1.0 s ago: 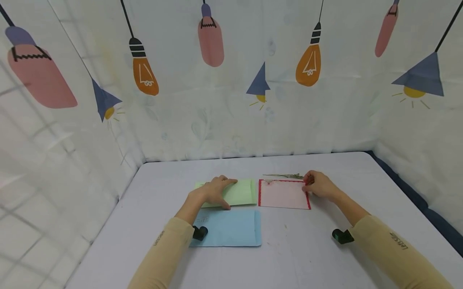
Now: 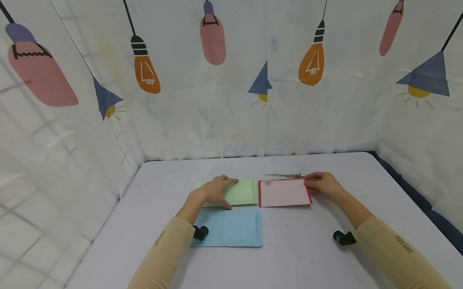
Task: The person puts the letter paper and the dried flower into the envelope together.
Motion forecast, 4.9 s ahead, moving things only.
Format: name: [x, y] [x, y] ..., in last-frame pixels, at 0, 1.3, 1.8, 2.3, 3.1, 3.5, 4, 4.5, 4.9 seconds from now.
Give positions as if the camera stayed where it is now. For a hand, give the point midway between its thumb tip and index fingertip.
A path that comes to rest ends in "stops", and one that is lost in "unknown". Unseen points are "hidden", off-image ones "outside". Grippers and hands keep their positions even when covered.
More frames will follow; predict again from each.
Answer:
pink letter paper with red border: [284, 193] [278, 192] [277, 192] [272, 192] [268, 191] [267, 192] [264, 191] stops
right hand: [299, 181] [294, 183] [291, 184] [285, 183] [283, 181] [280, 182] [278, 182] [274, 183] [271, 183]

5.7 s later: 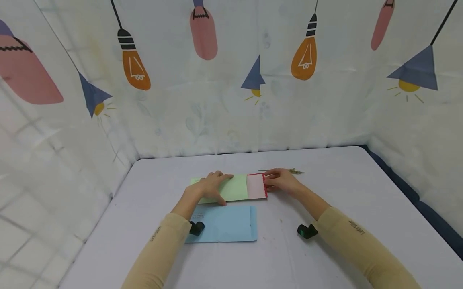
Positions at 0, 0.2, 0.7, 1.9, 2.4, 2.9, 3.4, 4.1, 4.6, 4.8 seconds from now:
right hand: [258, 179] [255, 180] [249, 181] [246, 182] [263, 180] [284, 176] [295, 169] [295, 174] stops

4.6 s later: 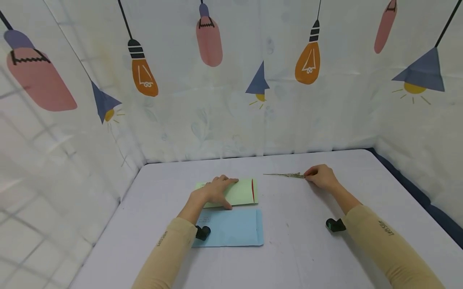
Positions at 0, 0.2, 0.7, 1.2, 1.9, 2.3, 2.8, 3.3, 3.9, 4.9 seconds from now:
dried flower sprig: [288, 175] [287, 176] [280, 182] [277, 185] [269, 188] [266, 189] [264, 192] [260, 193] [257, 194] hidden
right hand: [301, 178] [300, 178] [296, 181] [291, 183] [282, 188] [277, 190] [270, 192] [264, 193] [258, 193] [247, 195]

